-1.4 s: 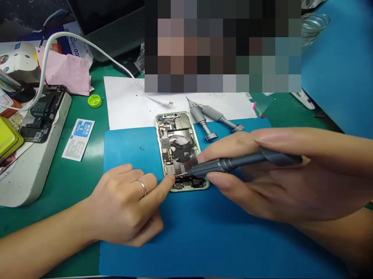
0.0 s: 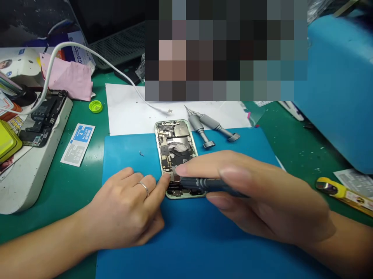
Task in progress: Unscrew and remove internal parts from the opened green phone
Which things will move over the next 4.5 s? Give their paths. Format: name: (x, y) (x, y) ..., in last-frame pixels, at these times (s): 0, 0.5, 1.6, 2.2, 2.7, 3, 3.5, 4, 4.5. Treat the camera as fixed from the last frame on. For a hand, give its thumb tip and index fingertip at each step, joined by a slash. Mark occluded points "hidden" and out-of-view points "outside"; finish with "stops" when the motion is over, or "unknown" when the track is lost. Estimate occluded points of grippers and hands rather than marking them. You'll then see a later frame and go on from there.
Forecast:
dark gray precision screwdriver: (210, 184) (203, 187) (192, 187) (195, 184) (195, 190) (195, 193) (242, 185) (305, 173) (256, 91)
left hand: (159, 199)/(168, 179) (159, 198)/(166, 186) (158, 197)/(165, 189) (158, 197)/(162, 194) (159, 197)/(159, 198) (159, 196)/(154, 201) (158, 197)/(150, 206) (160, 196)/(169, 177) (161, 197)/(177, 177)
right hand: (207, 188)/(180, 177) (213, 188)/(185, 192) (205, 189)/(193, 193) (201, 186)/(185, 185) (210, 195)/(186, 201) (205, 189)/(187, 195) unknown

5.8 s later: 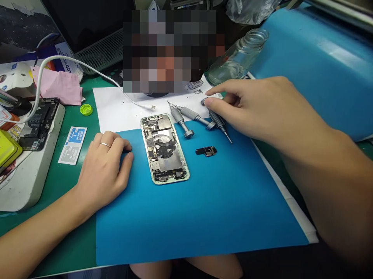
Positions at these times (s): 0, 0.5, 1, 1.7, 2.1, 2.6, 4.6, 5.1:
left hand: (130, 152)/(129, 152) (130, 150)/(129, 152) (137, 156)/(138, 158) (144, 172)/(154, 174) (144, 170)/(156, 172) (147, 177)/(158, 176) (157, 167)/(156, 161) (157, 167)/(157, 157)
right hand: (209, 101)/(203, 100) (203, 106)/(198, 112) (196, 111)/(196, 116) (207, 113)/(199, 124) (203, 113)/(195, 124) (163, 172)/(163, 173) (169, 168)/(170, 173) unknown

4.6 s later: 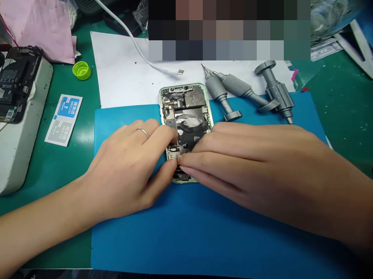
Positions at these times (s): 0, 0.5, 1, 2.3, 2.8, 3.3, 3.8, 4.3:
left hand: (176, 159)/(172, 149) (175, 157)/(174, 144) (171, 155)/(173, 145) (165, 157)/(170, 155) (163, 155)/(169, 156) (158, 151)/(171, 153) (155, 151)/(169, 149) (154, 150)/(168, 150)

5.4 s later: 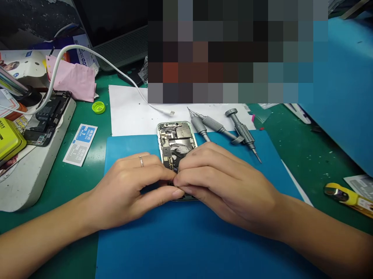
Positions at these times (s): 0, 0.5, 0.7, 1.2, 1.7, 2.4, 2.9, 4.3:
left hand: (182, 193)/(181, 188) (178, 189)/(172, 189) (178, 189)/(173, 188) (179, 193)/(172, 189) (174, 185)/(174, 182) (169, 179)/(173, 174) (166, 177)/(173, 156) (170, 177)/(174, 158)
right hand: (180, 179)/(178, 187) (179, 186)/(177, 189) (179, 182)/(176, 184) (181, 183)/(177, 188) (183, 178)/(181, 183) (181, 184)/(180, 187) (178, 187)/(179, 190) (178, 182)/(179, 185)

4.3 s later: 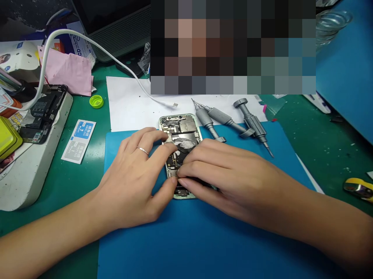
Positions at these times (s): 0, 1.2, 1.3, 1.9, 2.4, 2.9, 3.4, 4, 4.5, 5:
small silver SIM card reader: (173, 174) (173, 175) (173, 175) (174, 174) (175, 175) (175, 174) (180, 179) (182, 183) (178, 180) (176, 175)
left hand: (172, 174)/(177, 154) (173, 176)/(177, 155) (173, 176)/(177, 154) (172, 174)/(177, 155) (167, 172)/(177, 155) (172, 175)/(177, 154) (174, 183)/(176, 177) (174, 179)/(177, 179) (172, 178)/(174, 177) (170, 175)/(181, 156)
right hand: (181, 179)/(182, 181) (180, 177)/(184, 186) (180, 177)/(184, 186) (181, 177)/(186, 185) (181, 176)/(185, 183) (181, 177)/(184, 183) (187, 175)/(193, 187) (188, 178)/(193, 187) (184, 178)/(183, 182) (186, 178)/(182, 180)

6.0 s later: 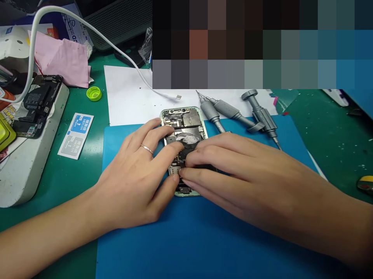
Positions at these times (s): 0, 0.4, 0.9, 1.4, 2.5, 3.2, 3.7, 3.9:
left hand: (176, 178)/(181, 149) (175, 177)/(181, 150) (175, 175)/(181, 149) (175, 175)/(181, 150) (171, 172)/(182, 151) (165, 171)/(179, 149) stops
right hand: (189, 176)/(184, 177) (186, 173)/(184, 172) (184, 175)/(182, 174) (184, 176)/(183, 177) (186, 171)/(187, 175) (219, 128)/(220, 124) (218, 137)/(206, 132) (226, 136)/(205, 132)

